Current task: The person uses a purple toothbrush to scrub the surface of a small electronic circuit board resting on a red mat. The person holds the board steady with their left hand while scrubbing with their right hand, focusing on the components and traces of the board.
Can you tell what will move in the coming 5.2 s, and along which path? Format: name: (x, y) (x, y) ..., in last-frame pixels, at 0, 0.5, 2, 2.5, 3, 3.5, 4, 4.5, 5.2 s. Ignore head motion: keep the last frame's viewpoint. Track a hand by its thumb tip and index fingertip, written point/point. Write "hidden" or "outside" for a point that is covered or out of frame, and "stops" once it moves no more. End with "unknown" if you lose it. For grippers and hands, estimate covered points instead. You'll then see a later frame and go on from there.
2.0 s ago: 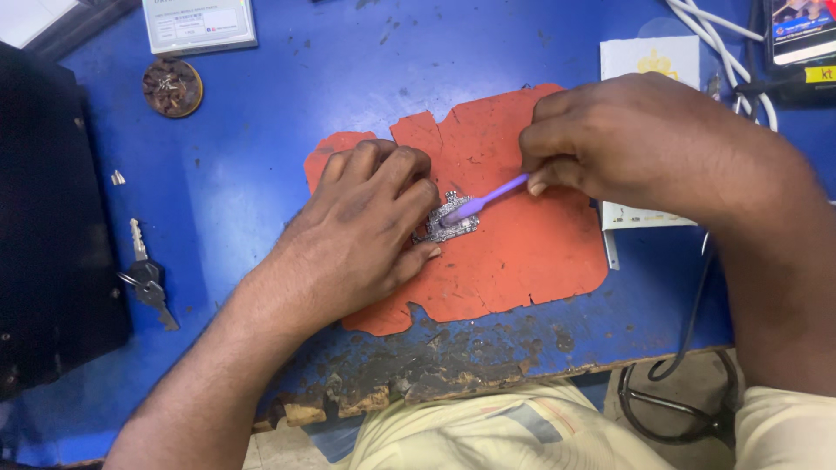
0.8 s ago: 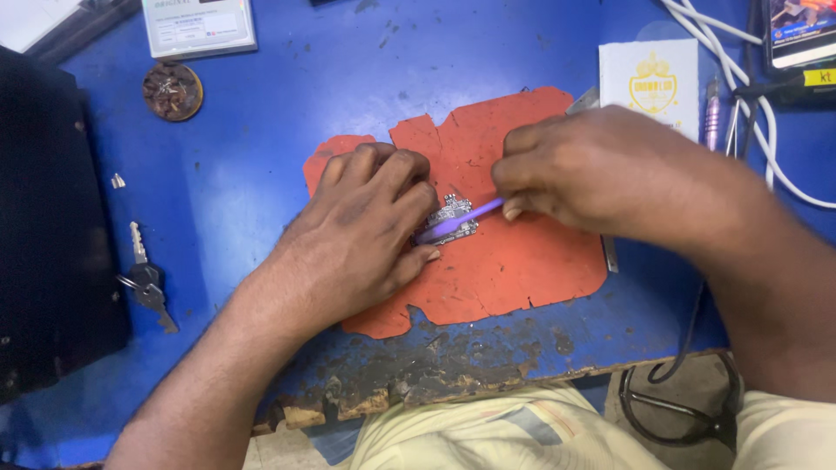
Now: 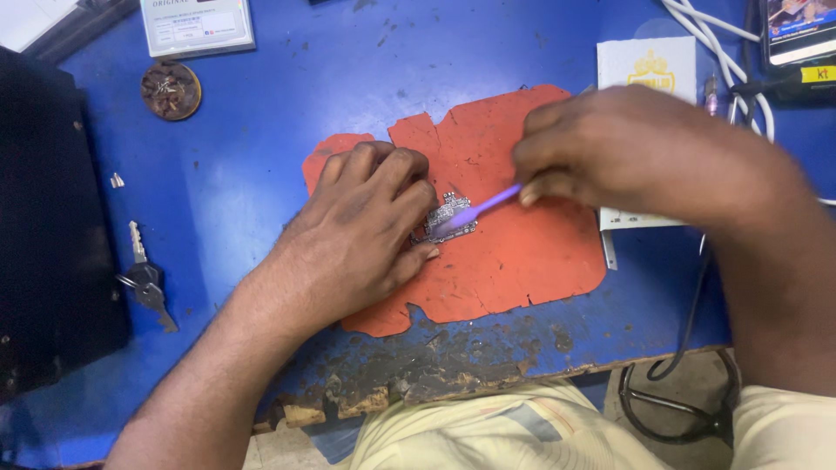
purple toothbrush: (516, 191) (502, 196) (490, 204) (523, 177) (489, 205) (514, 185) (509, 187) (507, 193) (495, 200)
right hand: (531, 206)/(524, 189) (524, 207)/(513, 191) (513, 219)/(515, 198) (537, 191)/(531, 175) (515, 218)/(506, 200) (523, 200)/(518, 180) (533, 201)/(516, 185) (524, 208)/(516, 187) (508, 219)/(510, 198)

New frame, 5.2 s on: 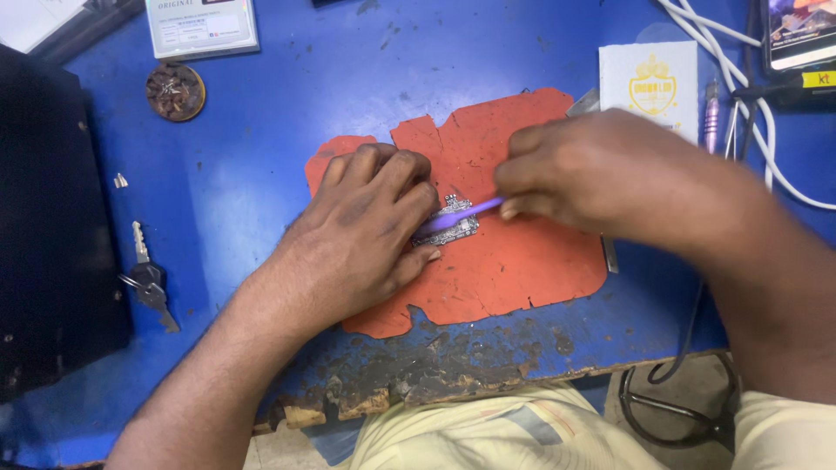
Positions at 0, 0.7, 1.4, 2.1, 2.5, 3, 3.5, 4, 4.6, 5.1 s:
purple toothbrush: (498, 202) (498, 198) (494, 196) (508, 191) (516, 190) (495, 206) (529, 174) (498, 199) (524, 181) (500, 199)
left hand: (432, 262)/(429, 205) (433, 261)/(429, 201) (429, 261)/(428, 204) (429, 262)/(429, 205) (428, 263)/(427, 204) (419, 260)/(430, 212) (406, 256)/(425, 203) stops
right hand: (510, 222)/(513, 200) (529, 209)/(513, 201) (524, 205)/(516, 193) (536, 201)/(522, 188) (539, 200)/(533, 186) (520, 222)/(515, 203) (541, 179)/(532, 154) (531, 203)/(517, 196) (545, 193)/(536, 177) (525, 204)/(522, 195)

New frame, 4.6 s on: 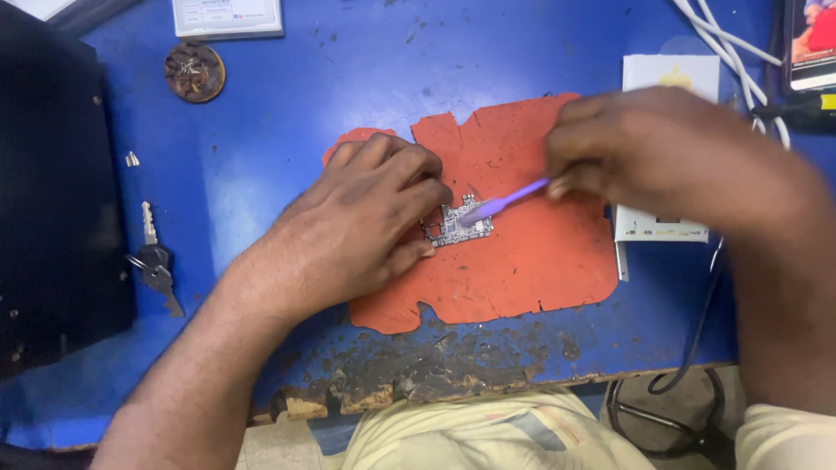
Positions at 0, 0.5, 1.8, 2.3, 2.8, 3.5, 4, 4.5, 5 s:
purple toothbrush: (542, 184) (517, 200) (514, 203) (553, 177) (515, 199) (522, 195) (543, 190) (535, 187) (525, 194)
right hand: (563, 197)/(554, 180) (542, 207)/(540, 197) (533, 218)/(536, 200) (559, 196)/(563, 170) (532, 219)/(537, 200) (540, 210)/(539, 192) (562, 203)/(557, 181) (551, 199)/(548, 177) (543, 213)/(541, 193)

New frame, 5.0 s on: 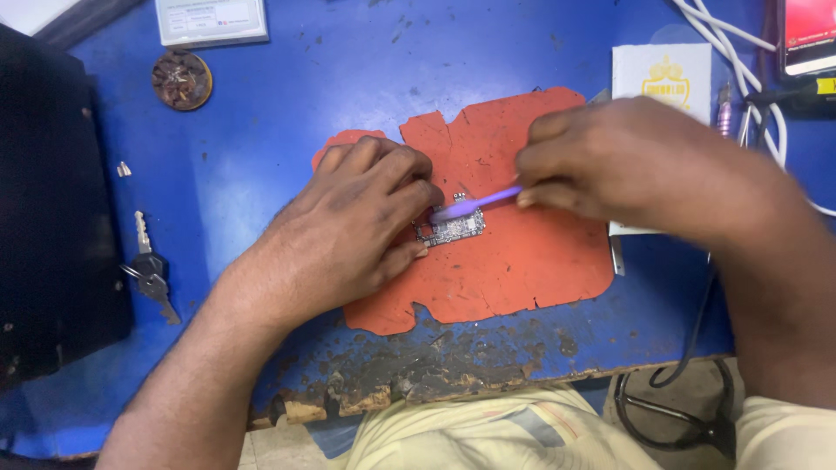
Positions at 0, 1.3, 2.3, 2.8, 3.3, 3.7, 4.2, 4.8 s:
purple toothbrush: (517, 191) (501, 213) (461, 182) (405, 176) (375, 203) (370, 204) stops
left hand: (414, 253)/(431, 202) (412, 256)/(428, 200) (433, 219)/(445, 142) (375, 197)/(390, 172) (402, 216)/(406, 208) (395, 220)/(401, 206) (395, 223)/(403, 211) (403, 221)/(406, 208)
right hand: (536, 209)/(533, 189) (532, 224)/(530, 202) (481, 200)/(465, 196) unknown

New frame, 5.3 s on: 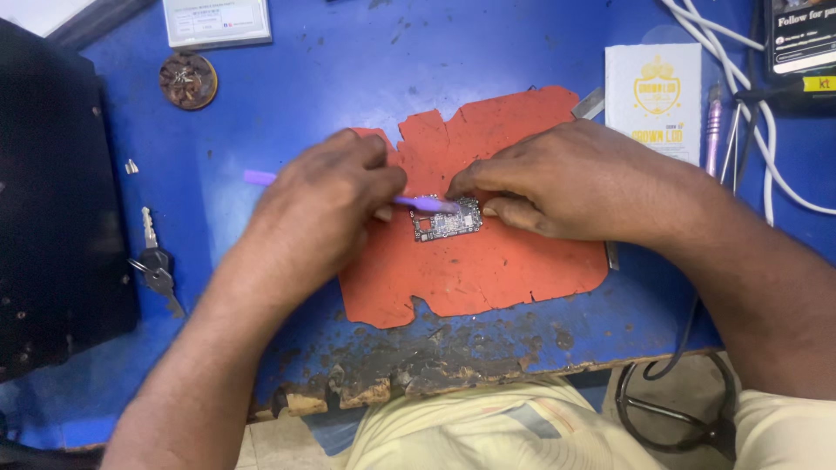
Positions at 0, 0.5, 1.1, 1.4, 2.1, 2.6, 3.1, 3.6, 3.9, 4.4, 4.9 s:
purple toothbrush: (354, 193) (370, 201) (369, 203) (363, 193) (363, 197) (367, 191) (367, 194) (375, 196) (377, 198) (363, 184) (381, 204)
left hand: (372, 204)/(389, 193) (399, 211)/(408, 205) (395, 210)/(409, 207) (387, 207)/(390, 202) (390, 208)/(395, 199) (385, 201)/(389, 196) (395, 206)/(399, 197) (397, 209)/(409, 205) (400, 212)/(404, 212) (387, 202)/(391, 196) (408, 217)/(408, 217)

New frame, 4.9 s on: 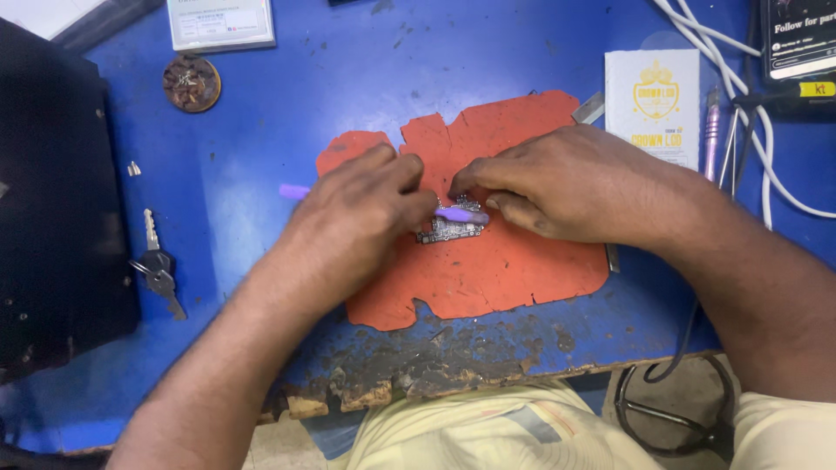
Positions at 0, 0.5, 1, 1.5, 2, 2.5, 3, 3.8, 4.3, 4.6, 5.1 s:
purple toothbrush: (384, 205) (369, 193) (362, 190) (374, 206) (362, 189) (369, 195) (373, 203) (367, 192) (379, 202) (369, 195) (374, 200)
left hand: (411, 219)/(411, 219) (395, 210)/(407, 203) (388, 210)/(397, 203) (402, 229)/(414, 222) (387, 207)/(394, 204) (397, 211)/(403, 205) (402, 218)/(408, 212) (394, 205)/(399, 202) (409, 215)/(411, 215) (401, 208)/(408, 202) (400, 210)/(409, 204)

